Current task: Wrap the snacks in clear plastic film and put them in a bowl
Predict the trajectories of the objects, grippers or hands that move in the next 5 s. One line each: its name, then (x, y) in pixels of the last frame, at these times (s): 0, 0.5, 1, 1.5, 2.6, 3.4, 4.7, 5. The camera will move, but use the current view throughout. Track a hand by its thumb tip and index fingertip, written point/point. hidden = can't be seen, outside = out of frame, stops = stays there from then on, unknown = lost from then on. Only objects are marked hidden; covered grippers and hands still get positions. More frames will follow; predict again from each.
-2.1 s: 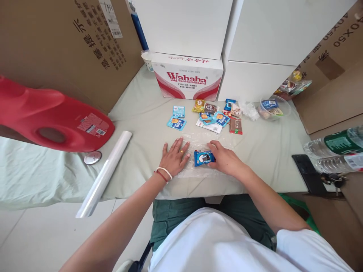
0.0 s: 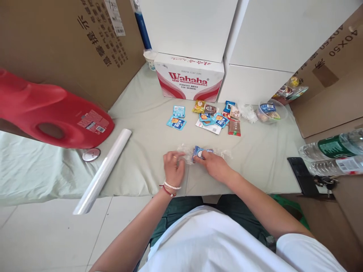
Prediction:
blue cookie packet: (201, 153) (205, 152) (203, 150) (196, 147) (275, 108) (278, 108) stops
clear plastic film sheet: (201, 154) (209, 153) (210, 152) (195, 147) (275, 107) (278, 108) stops
clear plastic film sheet: (251, 115) (251, 115) (251, 115) (251, 115) (251, 115) hidden (207, 150) (203, 150)
left hand: (181, 157)/(185, 155) (197, 152)/(197, 153) (208, 164)/(213, 155) (200, 173)/(205, 158) (169, 170)/(172, 167) (178, 169)/(179, 167) (194, 154)/(195, 165) (206, 152)/(203, 157)
right hand: (205, 163)/(194, 159) (204, 164)/(197, 162) (222, 153)/(225, 147) (195, 153)/(190, 150) (284, 102)/(282, 103) unknown

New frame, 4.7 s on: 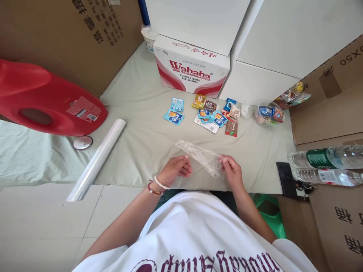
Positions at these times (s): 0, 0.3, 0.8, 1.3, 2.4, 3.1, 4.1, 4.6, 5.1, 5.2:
white snack packet: (235, 112) (235, 112) (235, 112) (235, 112) (235, 112) (234, 111) (201, 155) stops
red snack packet: (226, 114) (226, 114) (226, 114) (226, 114) (226, 114) (226, 114) (226, 114) (226, 114) (242, 107) (236, 117)
left hand: (189, 153)/(189, 163) (201, 152)/(197, 156) (188, 146)/(190, 156) (165, 148)/(163, 147) (188, 151)/(186, 137) stops
right hand: (223, 159)/(219, 164) (200, 182)/(195, 179) (212, 148)/(211, 151) (218, 143)/(217, 146) (240, 129)/(238, 131) (232, 114)/(240, 109) (202, 160)/(199, 149) (233, 123)/(229, 122) (240, 107)/(242, 107) (238, 115)/(239, 117)

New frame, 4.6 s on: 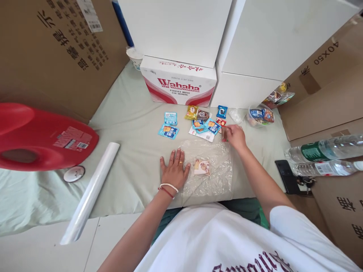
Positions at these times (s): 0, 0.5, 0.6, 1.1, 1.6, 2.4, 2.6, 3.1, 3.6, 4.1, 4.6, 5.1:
red snack packet: (221, 122) (234, 114) (231, 124) (203, 165) (200, 168) (204, 166) (204, 166) (204, 166) (202, 161) (202, 163) (206, 163) (203, 161)
clear plastic film sheet: (206, 168) (206, 167) (206, 166) (206, 168) (206, 169) (202, 169) (202, 161) (202, 158) (200, 159) (202, 164) (210, 167) (202, 161)
right hand: (228, 130)/(225, 129) (232, 113)/(234, 114) (232, 123)/(234, 124) (207, 164)/(210, 151) (203, 172)/(197, 161) (216, 184)/(210, 182) (215, 167)/(210, 167) (210, 147)/(209, 141) (203, 157)/(200, 157) (205, 172)/(194, 167) (223, 174)/(218, 173) (206, 161)/(203, 159)

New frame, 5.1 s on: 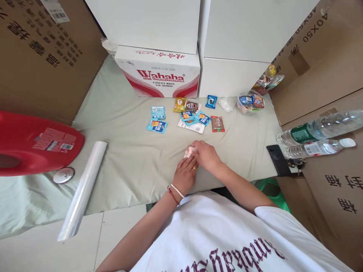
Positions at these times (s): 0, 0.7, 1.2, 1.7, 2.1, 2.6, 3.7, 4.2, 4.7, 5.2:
red snack packet: (191, 152) (192, 148) (255, 86) (250, 94) (253, 93) stops
clear plastic film sheet: (191, 152) (192, 149) (255, 86) (250, 94) (253, 93) stops
clear plastic film sheet: (227, 104) (227, 104) (227, 104) (227, 104) (222, 101) (195, 151) (195, 167) (192, 157) (184, 161) (181, 157)
left hand: (192, 170)/(201, 162) (166, 177)/(169, 171) (168, 176)/(172, 170) (168, 176)/(172, 170) (169, 176)/(172, 170) (179, 158)/(180, 156) (188, 164)/(185, 165) (162, 152)/(173, 157) (173, 162)/(189, 152) (178, 173)/(181, 161)
right hand: (196, 152)/(192, 150) (192, 155)/(188, 145) (262, 85)/(263, 82) (254, 91)/(258, 91) (223, 105)/(223, 100) (203, 158)/(196, 158) (207, 149)/(209, 153) (222, 146)/(220, 147) (216, 157)/(215, 134) (207, 150)/(202, 150)

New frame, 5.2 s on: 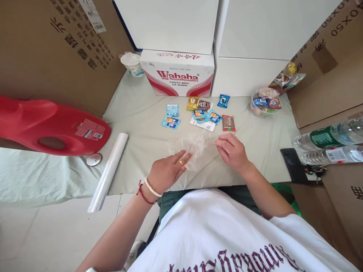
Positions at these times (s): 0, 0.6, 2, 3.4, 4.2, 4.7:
yellow snack packet: (192, 103) (192, 103) (192, 103) (205, 134) (204, 154) (208, 155)
clear plastic film sheet: (192, 151) (192, 160) (204, 160) (206, 154) (202, 159) (204, 159)
left hand: (187, 166)/(191, 155) (182, 166)/(185, 164) (195, 156)/(195, 144) (186, 156)/(189, 147) (185, 162)/(186, 152) (183, 162)/(186, 154)
right hand: (217, 146)/(212, 146) (203, 150)/(200, 151) (214, 153)/(209, 145) (209, 128)/(209, 131) (210, 159)/(204, 150) (229, 174)/(223, 175)

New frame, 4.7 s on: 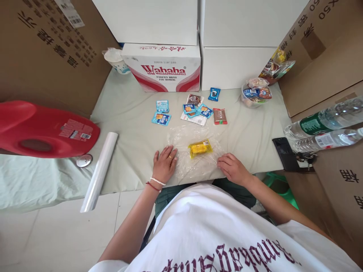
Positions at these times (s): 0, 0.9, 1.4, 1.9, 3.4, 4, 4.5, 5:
yellow snack packet: (200, 148) (200, 148) (199, 147) (197, 149) (199, 146) (196, 146) (264, 97) (253, 93)
clear plastic film sheet: (196, 153) (194, 143) (195, 142) (194, 149) (200, 147) (196, 146) (264, 96) (253, 93)
left hand: (175, 158)/(177, 150) (160, 154)/(159, 149) (192, 156)/(201, 148) (157, 143)/(163, 142) (199, 147)/(190, 142) (205, 165)/(212, 162) (166, 167)/(171, 162) (168, 166)/(173, 161)
right hand: (220, 166)/(215, 168) (210, 129)/(208, 124) (198, 133)/(197, 133) (203, 155)/(193, 153) (209, 145)/(210, 147) (200, 148)/(199, 144) (271, 94)/(271, 91) (259, 90)/(255, 93)

